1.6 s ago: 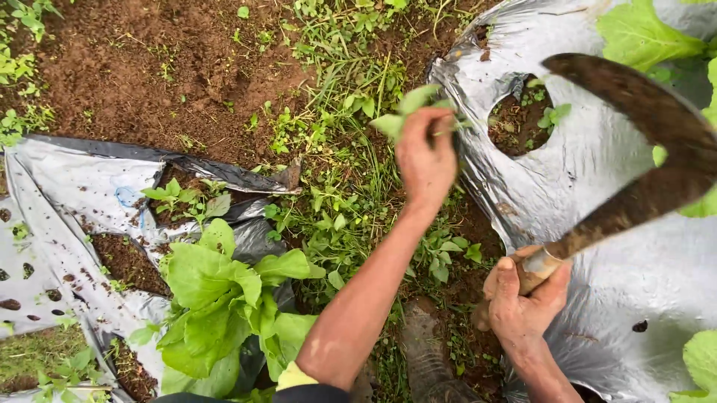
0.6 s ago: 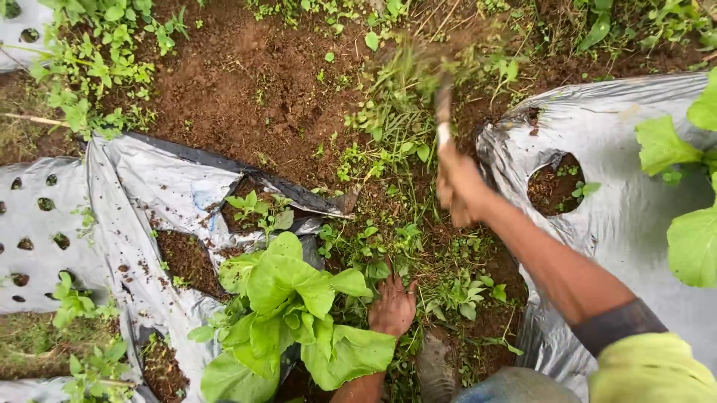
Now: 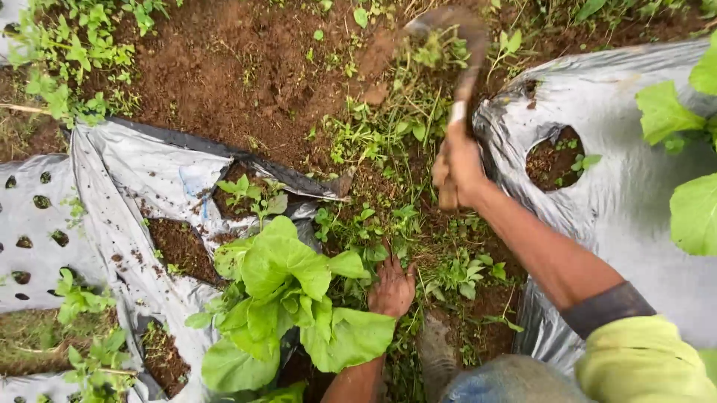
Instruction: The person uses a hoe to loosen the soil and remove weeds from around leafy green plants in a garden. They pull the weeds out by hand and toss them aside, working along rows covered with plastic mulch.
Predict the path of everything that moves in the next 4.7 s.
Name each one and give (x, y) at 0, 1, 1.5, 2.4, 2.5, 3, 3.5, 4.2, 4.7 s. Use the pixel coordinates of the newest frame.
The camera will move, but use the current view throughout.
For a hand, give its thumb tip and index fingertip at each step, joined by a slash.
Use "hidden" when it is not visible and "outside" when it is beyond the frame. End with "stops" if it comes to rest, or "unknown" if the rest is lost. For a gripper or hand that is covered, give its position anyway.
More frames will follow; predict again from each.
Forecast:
curved sickle hoe with wooden handle: (463, 95) (429, 157) (429, 184) (436, 205) (452, 177) (419, 159) (475, 199) (426, 203) (493, 147)
small leafy weed seedling: (240, 190) (240, 190) (240, 190) (240, 190) (240, 190) (240, 190) (240, 190) (221, 183) hidden
left hand: (412, 263)/(395, 258) (409, 270)/(392, 264) (409, 264)/(391, 254) (407, 265)/(391, 256) (411, 265)/(393, 254) (408, 269)/(395, 255) (497, 287)/(486, 269) (224, 196)/(219, 198) (262, 187)/(239, 136)
right hand: (454, 125)/(441, 145) (431, 188)/(427, 210) (436, 218)/(431, 236) (446, 239)/(442, 259) (450, 207)/(443, 237) (426, 184)/(422, 207) (461, 258)/(464, 265) (430, 255)/(441, 257) (501, 219)/(512, 224)

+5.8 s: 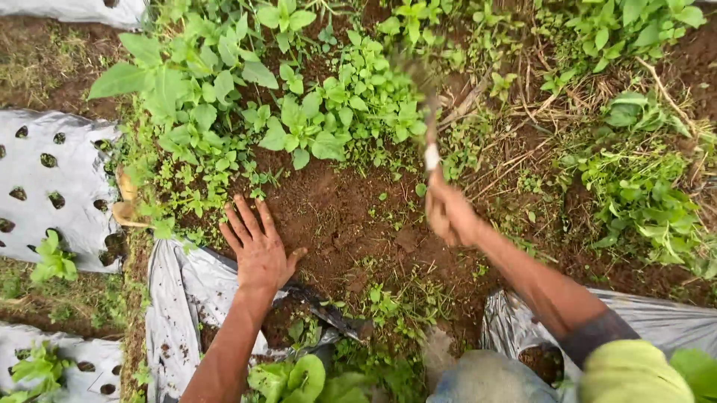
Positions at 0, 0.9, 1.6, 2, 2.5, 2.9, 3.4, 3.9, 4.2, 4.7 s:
curved sickle hoe with wooden handle: (431, 143) (399, 173) (418, 69) (387, 76) (357, 162) (341, 179) (298, 201) (289, 219) (266, 219) (306, 219)
left hand: (305, 254)/(259, 200) (307, 248)/(256, 198) (310, 246)/(258, 196) (307, 249)/(257, 198) (307, 250)/(256, 199) (299, 255)/(257, 207) (219, 268)/(195, 263) (224, 275)/(198, 270) stops
right hand: (437, 178)/(431, 202) (415, 201)/(418, 219) (413, 99)/(412, 124) (388, 109)/(388, 126) (379, 199)/(383, 214) (353, 222)/(355, 235) (319, 239)/(326, 248) (322, 253)/(329, 262) (298, 245)/(313, 254) (351, 248)/(365, 253)

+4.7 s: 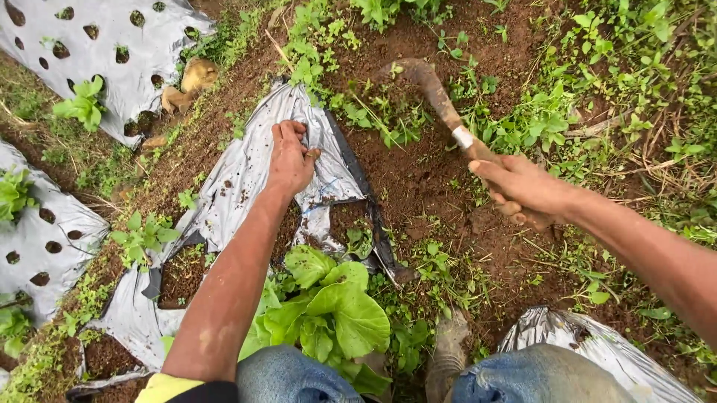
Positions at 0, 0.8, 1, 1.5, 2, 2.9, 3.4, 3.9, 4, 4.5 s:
curved sickle hoe with wooden handle: (453, 123) (416, 66) (411, 74) (390, 84) (401, 93) (540, 108) (492, 147) (532, 158) (496, 220) (560, 140)
left hand: (317, 153)/(302, 133) (315, 153)/(299, 133) (317, 151)/(300, 131) (314, 151)/(298, 131) (317, 154)/(300, 133) (310, 152)/(298, 131) (309, 150)/(295, 130) (306, 149)/(290, 130) stops
right hand: (483, 168)/(482, 185) (419, 108)/(422, 121) (420, 113)/(421, 130) (405, 127)/(412, 138) (417, 138)/(423, 147) (523, 149)/(511, 169) (496, 188)/(493, 208) (521, 191)/(507, 214) (503, 250)/(501, 277) (549, 168)/(529, 188)

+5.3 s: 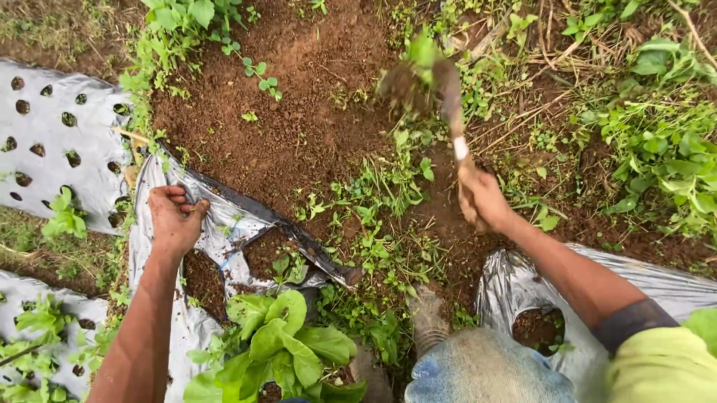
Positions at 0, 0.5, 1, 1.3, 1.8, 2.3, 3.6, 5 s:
curved sickle hoe with wooden handle: (457, 132) (469, 72) (484, 81) (494, 78) (496, 89) (503, 107) (522, 172) outside
left hand: (202, 202)/(179, 195) (205, 202)/(180, 194) (206, 203)/(183, 195) (207, 202)/(183, 193) (208, 203)/(184, 192) (378, 217)/(362, 161) (387, 202)/(390, 174) (333, 127)/(307, 60)
right hand: (463, 171)/(462, 190) (460, 107)/(447, 132) (480, 118)/(473, 145) (491, 115)/(489, 149) (487, 130)/(482, 153) (499, 153)/(492, 178) (501, 213)/(494, 231) (521, 31)/(503, 71)

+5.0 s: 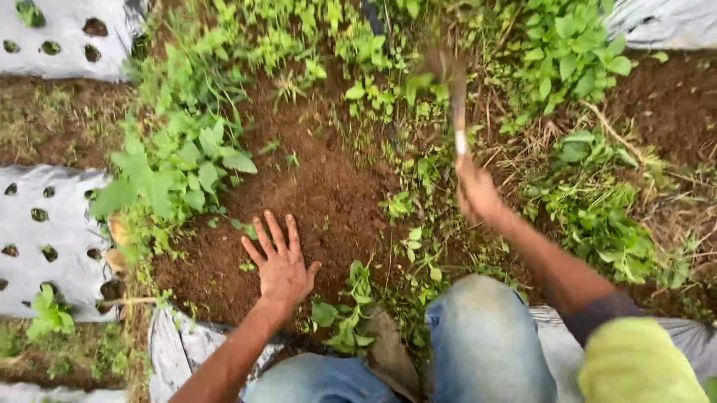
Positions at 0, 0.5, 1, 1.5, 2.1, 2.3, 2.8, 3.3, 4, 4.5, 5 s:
curved sickle hoe with wooden handle: (459, 129) (466, 107) (473, 168) (438, 130) (451, 158) (465, 155) (431, 153) (427, 174) (426, 142) (410, 68) (409, 148)
small-leaved weed clump: (367, 96) (367, 96) (367, 96) (367, 96) (367, 96) (367, 96) (367, 96) (367, 96) (367, 96) (367, 96) (376, 124)
left hand: (320, 263)/(289, 217) (319, 262)/(287, 215) (319, 260)/(293, 216) (322, 262)/(297, 221) (326, 267)/(305, 228) stops
right hand: (462, 159)/(454, 188) (468, 144)/(467, 173) (483, 207)/(484, 228) (434, 178)/(424, 181) (440, 208)/(436, 206) (446, 201)/(443, 200) (419, 196)/(415, 198) (422, 223)/(417, 221) (410, 187)/(406, 189) (406, 110)/(400, 123) (422, 183)/(434, 202)

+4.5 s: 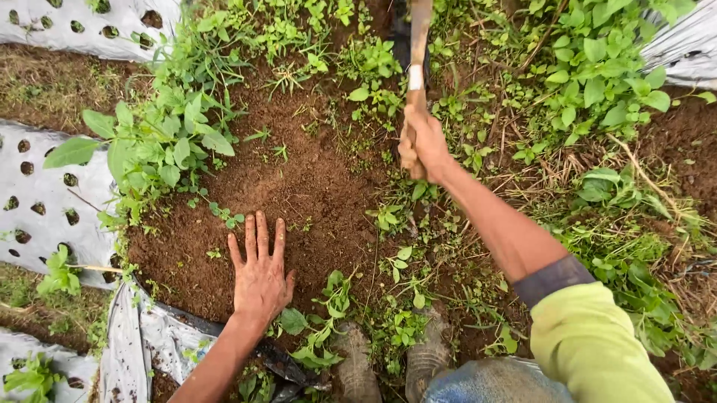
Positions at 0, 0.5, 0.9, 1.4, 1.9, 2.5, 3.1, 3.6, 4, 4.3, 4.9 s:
curved sickle hoe with wooden handle: (417, 65) (408, 153) (463, 145) (476, 143) (475, 141) (386, 15) (362, 102) (270, 72) (265, 43) (253, 72) (325, 78)
small-leaved weed clump: (375, 101) (376, 122) (384, 105) (393, 79) (391, 113) hidden hidden hidden hidden hidden hidden
left hand: (292, 272)/(281, 221) (292, 274)/(281, 222) (329, 228)/(318, 181) (395, 103)/(400, 85) (392, 132)/(397, 121) (285, 261)/(286, 234) (284, 247)/(282, 230) stops
right hand: (408, 109)/(401, 124) (418, 192)/(428, 215) (446, 184)/(443, 198) (450, 177)/(441, 204) (452, 177)/(445, 202) (379, 63)/(371, 90) (370, 156)/(367, 173) (301, 113)/(310, 129) (279, 83)/(289, 102) (281, 116)/(295, 134) (351, 124)/(356, 143)

